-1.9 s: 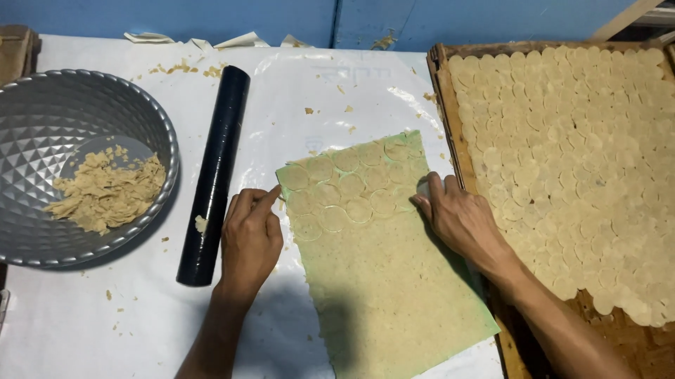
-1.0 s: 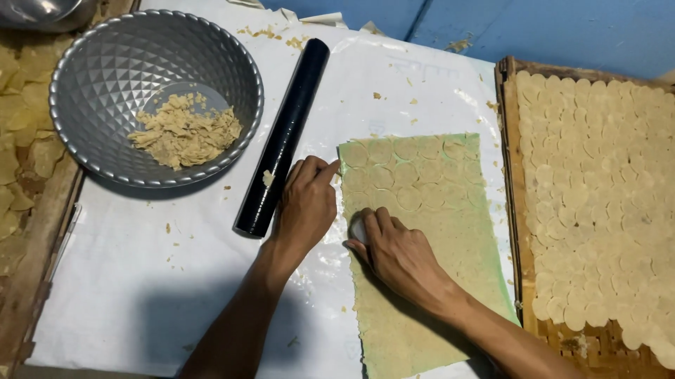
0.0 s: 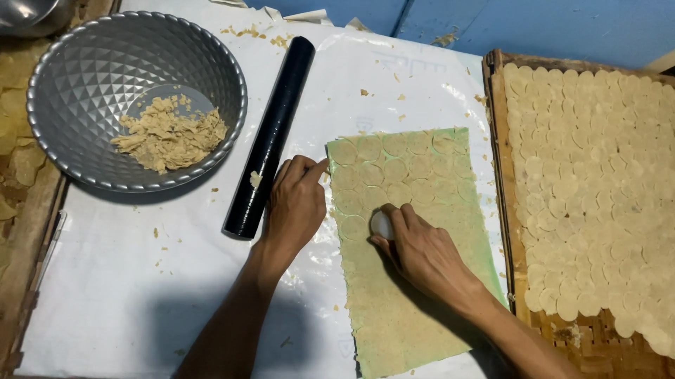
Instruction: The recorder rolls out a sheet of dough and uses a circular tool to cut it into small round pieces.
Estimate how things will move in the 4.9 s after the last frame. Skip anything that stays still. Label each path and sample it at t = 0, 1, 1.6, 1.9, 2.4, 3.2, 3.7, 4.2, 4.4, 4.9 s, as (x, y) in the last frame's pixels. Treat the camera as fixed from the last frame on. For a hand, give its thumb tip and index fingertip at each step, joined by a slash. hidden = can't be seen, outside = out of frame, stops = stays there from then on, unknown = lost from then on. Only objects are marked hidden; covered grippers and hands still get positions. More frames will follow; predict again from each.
small white round cutter: (383, 224) (415, 222) (401, 218) (437, 210) (431, 214) (452, 219) (450, 212) (472, 217) (471, 212) (481, 180)
right hand: (377, 237)/(383, 211) (409, 229)/(417, 211) (394, 229)/(402, 208) (423, 221)/(433, 199) (417, 221)/(435, 203) (446, 227)/(456, 208) (438, 218)/(453, 203) (468, 220)/(479, 207) (462, 214)/(479, 206) (479, 172)/(487, 165)

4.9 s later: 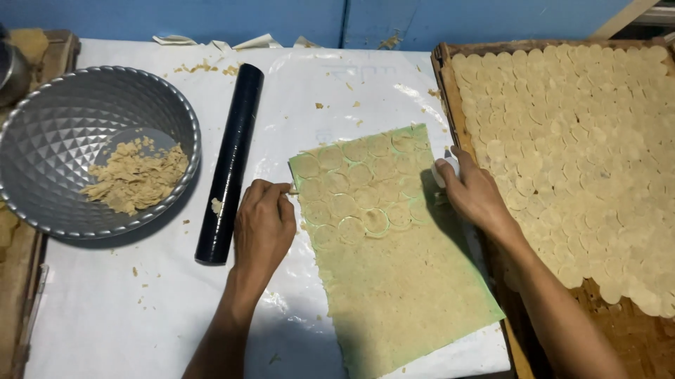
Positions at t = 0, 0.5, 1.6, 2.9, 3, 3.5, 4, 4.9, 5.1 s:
small white round cutter: (444, 171) (436, 139) (320, 238) (348, 231) (362, 220) (375, 222) (370, 216) (393, 210) (392, 211)
green mat with rolled dough sheet: (389, 245) (387, 225) (378, 221) stops
left hand: (281, 199)/(290, 190) (292, 190)/(288, 181) (268, 178)/(268, 169) (269, 181)/(267, 176) (270, 177)/(269, 180) (270, 181)/(261, 172) (269, 182)/(261, 170) (273, 183)/(267, 172) (272, 184)/(267, 172)
right hand: (439, 164)/(449, 155) (441, 121)/(437, 133) (314, 249)/(328, 225) (342, 241)/(347, 219) (355, 231)/(360, 208) (373, 232)/(380, 210) (359, 225)/(371, 206) (382, 218)/(396, 203) (382, 218)/(393, 203)

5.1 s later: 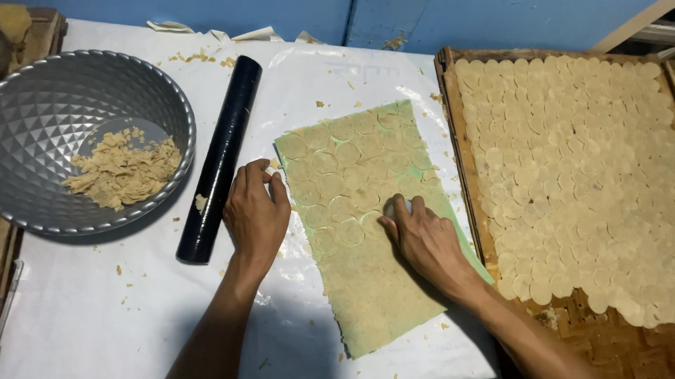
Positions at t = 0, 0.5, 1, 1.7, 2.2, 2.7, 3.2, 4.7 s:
small white round cutter: (393, 211) (430, 212) (422, 204) (455, 200) (459, 205) (467, 215) (449, 229) (431, 345)
left hand: (272, 177)/(268, 166) (277, 176)/(274, 166) (274, 175)/(274, 168) (276, 179)/(276, 171) (278, 178)/(278, 172) (278, 177)/(278, 170) (278, 178)/(278, 172) (275, 187)/(279, 178)
right hand: (383, 218)/(395, 202) (424, 222)/(435, 201) (414, 209)/(427, 199) (451, 211)/(461, 193) (456, 211)/(469, 197) (466, 218)/(465, 198) (445, 225)/(435, 195) (418, 343)/(431, 351)

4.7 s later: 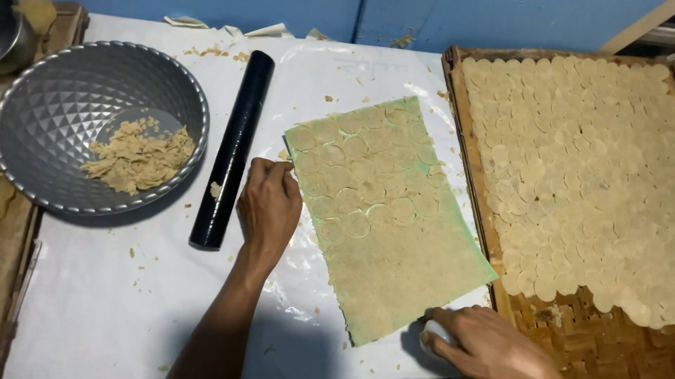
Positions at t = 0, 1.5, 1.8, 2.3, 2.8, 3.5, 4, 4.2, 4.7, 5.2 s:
small white round cutter: (436, 337) (370, 215) (355, 214) (352, 211) (391, 213) (377, 207) (411, 206) (404, 202) (403, 197) (439, 198)
right hand: (423, 334)/(435, 343) (364, 225)/(372, 202) (350, 224)/(358, 201) (345, 221)/(358, 201) (386, 224)/(394, 201) (365, 216)/(381, 199) (405, 214)/(412, 194) (399, 211)/(406, 191) (394, 203)/(407, 188) (433, 207)/(441, 189)

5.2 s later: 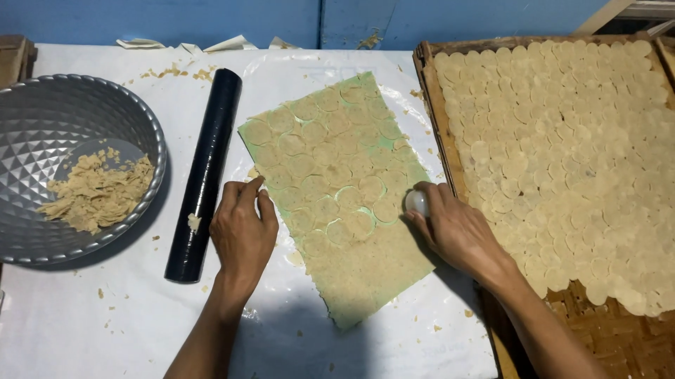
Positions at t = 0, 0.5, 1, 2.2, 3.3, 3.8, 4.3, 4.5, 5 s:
small white round cutter: (417, 202) (406, 198) (443, 183) (402, 309) (299, 224) (297, 224) (330, 215) (322, 212) (333, 207)
green mat with rolled dough sheet: (347, 197) (347, 197) (347, 197) (348, 204) (326, 158) stops
right hand: (412, 212)/(418, 192) (399, 204)/(408, 191) (437, 190)/(447, 174) (406, 314)/(404, 302) (297, 233)/(308, 207) (292, 236)/(304, 210) (329, 228)/(336, 204) (318, 222)/(328, 200) (323, 216)/(331, 197)

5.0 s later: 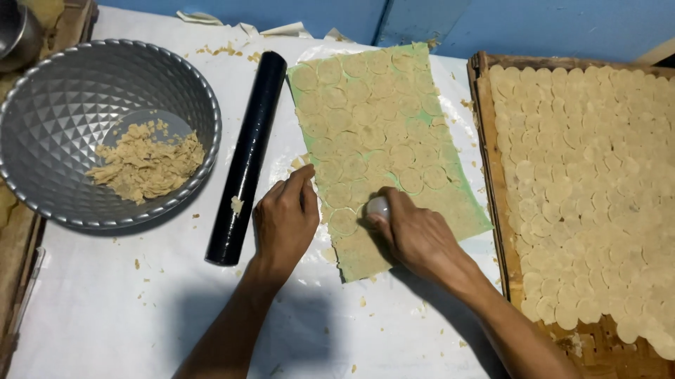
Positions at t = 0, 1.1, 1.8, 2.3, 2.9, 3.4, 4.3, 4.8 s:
small white round cutter: (379, 208) (394, 204) (418, 199) (444, 193) (442, 197) (473, 190) (475, 191) (427, 273)
right hand: (369, 217)/(376, 198) (385, 211)/(392, 197) (407, 206)/(427, 191) (436, 200)/(443, 182) (437, 203)/(451, 191) (467, 198)/(477, 185) (472, 195)/(486, 191) (429, 271)/(431, 275)

